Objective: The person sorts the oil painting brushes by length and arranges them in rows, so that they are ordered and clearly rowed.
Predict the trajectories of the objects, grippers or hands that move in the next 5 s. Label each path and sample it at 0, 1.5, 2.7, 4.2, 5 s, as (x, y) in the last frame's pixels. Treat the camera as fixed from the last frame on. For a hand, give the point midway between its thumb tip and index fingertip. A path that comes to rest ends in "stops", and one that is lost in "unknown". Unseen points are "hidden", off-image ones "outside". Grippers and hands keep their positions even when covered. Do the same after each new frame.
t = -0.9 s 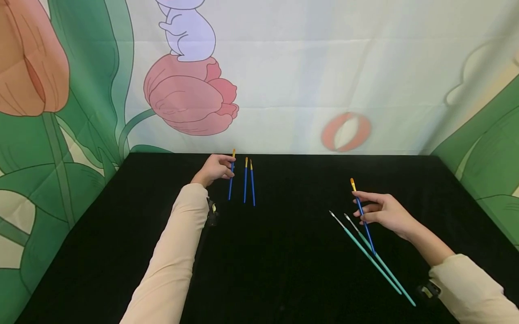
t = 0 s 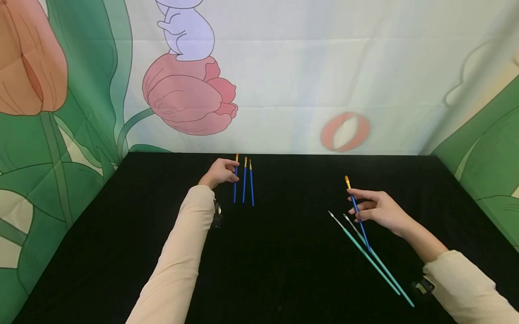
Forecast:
blue paintbrush with flat tip: (358, 213) (317, 190) (294, 181) (274, 176) (258, 174)
right hand: (344, 198) (308, 177) (287, 169) (268, 165) (262, 165)

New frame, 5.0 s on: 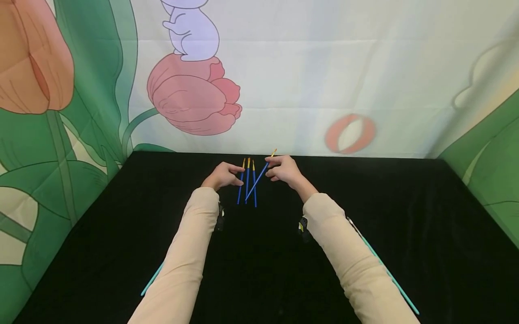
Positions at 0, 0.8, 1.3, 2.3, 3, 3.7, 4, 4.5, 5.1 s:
left hand: (244, 176) (244, 175) (245, 176) (242, 170) (239, 167) (238, 170) (238, 172) (231, 174) (220, 180)
right hand: (266, 166) (265, 168) (264, 171) (268, 170) (274, 166) (278, 170) (282, 173) (294, 179) (311, 190)

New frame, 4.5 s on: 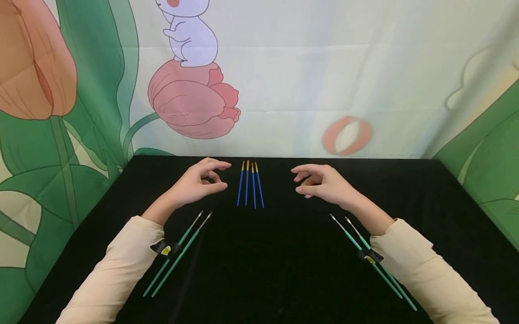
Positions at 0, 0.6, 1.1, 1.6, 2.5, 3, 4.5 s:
left hand: (231, 176) (220, 182) (208, 192) (193, 204) (189, 223) (191, 231) (187, 229)
right hand: (292, 180) (309, 191) (325, 199) (339, 210) (348, 226) (351, 233) (359, 231)

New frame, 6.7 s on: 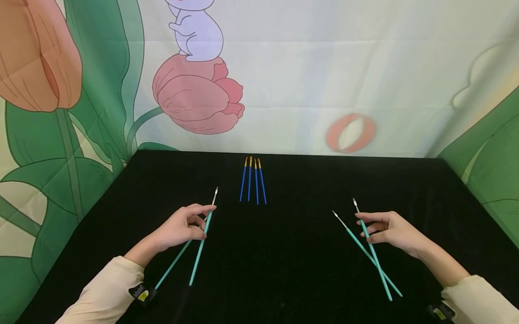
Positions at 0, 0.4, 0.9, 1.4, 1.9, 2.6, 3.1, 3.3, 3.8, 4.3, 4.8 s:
long teal paintbrush: (204, 237) (212, 240) (221, 246) (228, 254) stops
long teal paintbrush: (372, 249) (372, 249) (369, 249) (364, 247) (353, 246) (331, 249) (318, 248) (314, 247) (303, 250) (292, 251) (282, 255)
left hand: (216, 217) (223, 219) (231, 224) (237, 232) stops
right hand: (352, 220) (352, 220) (349, 220) (345, 218) (336, 218) (316, 220) (305, 219) (302, 218) (293, 220) (283, 221) (274, 224)

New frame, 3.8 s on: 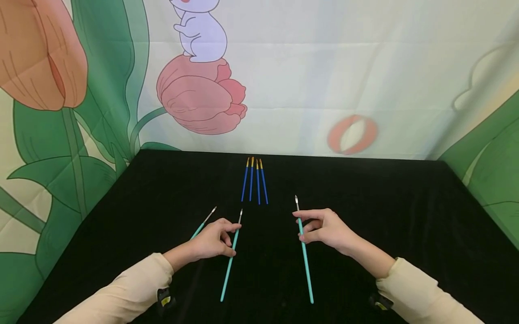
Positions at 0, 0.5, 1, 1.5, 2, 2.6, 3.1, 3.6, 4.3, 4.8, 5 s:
long teal paintbrush: (304, 249) (294, 251) (284, 254) (273, 254) (263, 258) (251, 255) stops
left hand: (241, 234) (241, 233) (241, 234) (241, 234) (242, 234) (241, 234) (241, 233) (236, 226) (232, 223) (225, 224) (220, 225)
right hand: (294, 220) (284, 221) (276, 224) (266, 227) (259, 229) (250, 229) (252, 228) (267, 226) (286, 222) (299, 222) (304, 222)

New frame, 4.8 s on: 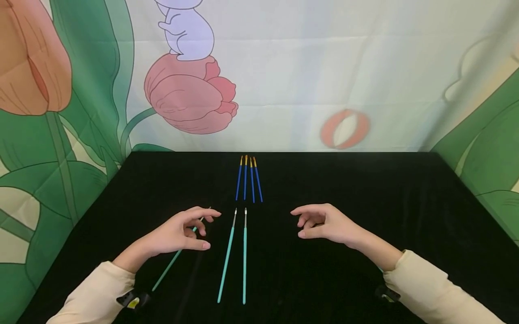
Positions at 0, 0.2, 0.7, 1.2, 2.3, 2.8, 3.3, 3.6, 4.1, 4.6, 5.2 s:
long teal paintbrush: (179, 252) (179, 252) (179, 252) (179, 252) (179, 252) (180, 245) (176, 244) (176, 242) (184, 237) (193, 233) (202, 233)
long teal paintbrush: (345, 234) (345, 234) (345, 234) (345, 234) (345, 234) (367, 243) (370, 243) (371, 243) (362, 240) (357, 239) (353, 238)
left hand: (219, 224) (214, 225) (207, 228) (200, 232) (201, 234) (198, 233) (194, 229) (195, 229) (200, 222) (207, 216) (216, 215)
right hand: (293, 219) (298, 219) (309, 223) (321, 226) (342, 233) (347, 231) (350, 228) (352, 226) (346, 220) (341, 215) (338, 215)

